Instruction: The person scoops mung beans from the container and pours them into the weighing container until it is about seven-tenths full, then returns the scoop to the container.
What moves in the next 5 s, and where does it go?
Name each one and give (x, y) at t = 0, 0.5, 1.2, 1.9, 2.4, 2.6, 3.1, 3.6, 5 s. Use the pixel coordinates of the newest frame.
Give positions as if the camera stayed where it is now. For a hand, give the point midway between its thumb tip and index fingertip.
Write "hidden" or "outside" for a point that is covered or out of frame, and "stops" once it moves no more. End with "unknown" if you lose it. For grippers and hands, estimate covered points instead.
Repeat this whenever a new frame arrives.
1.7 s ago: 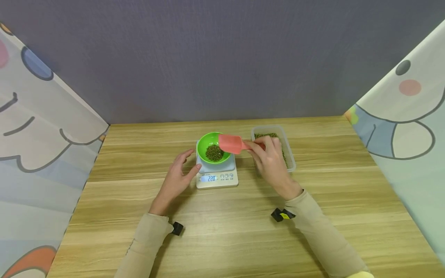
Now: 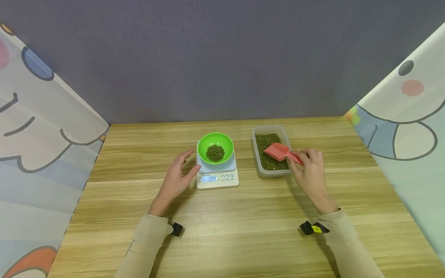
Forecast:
pink plastic scoop: (282, 153) (283, 155) (279, 153) (277, 150) (276, 149) (276, 149) (276, 149) (276, 148) (279, 144)
right hand: (293, 158) (294, 159) (289, 156) (285, 153) (283, 153) (283, 153) (283, 153) (285, 154) (288, 151)

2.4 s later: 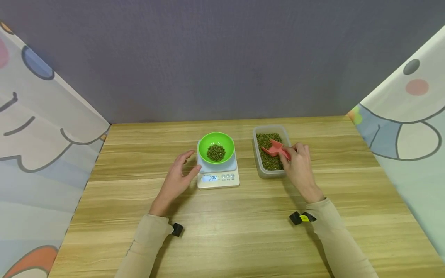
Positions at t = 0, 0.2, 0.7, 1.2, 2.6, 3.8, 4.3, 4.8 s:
pink plastic scoop: (277, 149) (277, 149) (277, 149) (277, 147) (280, 144) (261, 141) (246, 140) (238, 143)
right hand: (284, 153) (284, 153) (284, 153) (286, 154) (290, 151) (272, 148) (256, 146) (245, 148)

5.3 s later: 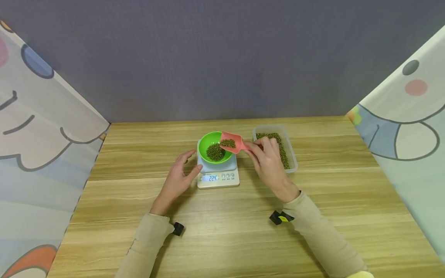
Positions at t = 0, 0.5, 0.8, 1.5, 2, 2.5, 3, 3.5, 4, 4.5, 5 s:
pink plastic scoop: (237, 143) (237, 144) (238, 144) (237, 145) (241, 147) (256, 148) (270, 146) (279, 150) (286, 155) (290, 158) (285, 160)
right hand: (245, 148) (243, 148) (243, 149) (244, 149) (250, 151) (268, 152) (283, 152) (292, 157) (299, 156) (305, 157) (296, 159)

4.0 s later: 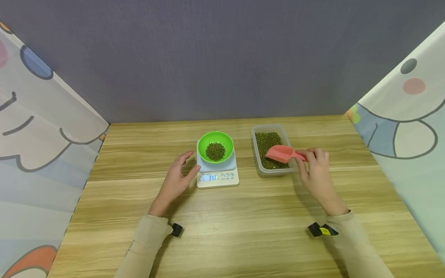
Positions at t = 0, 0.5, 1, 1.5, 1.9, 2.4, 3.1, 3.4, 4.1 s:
right hand: (298, 155) (303, 156) (295, 158) (292, 159) (288, 159) (286, 158) (287, 158) stops

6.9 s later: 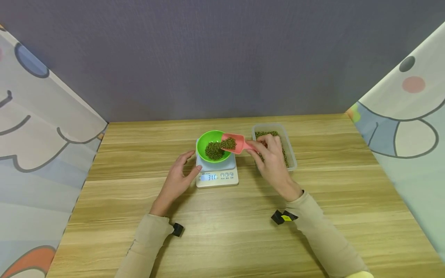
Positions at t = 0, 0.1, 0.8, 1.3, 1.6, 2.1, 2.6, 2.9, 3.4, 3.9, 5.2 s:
pink plastic scoop: (238, 144) (239, 144) (238, 144) (238, 143) (238, 143) (239, 143) (244, 144) (252, 143) (270, 143) (278, 146) (275, 151)
right hand: (247, 148) (247, 148) (246, 147) (244, 147) (244, 147) (247, 147) (254, 147) (263, 149) (281, 148) (289, 151) (284, 155)

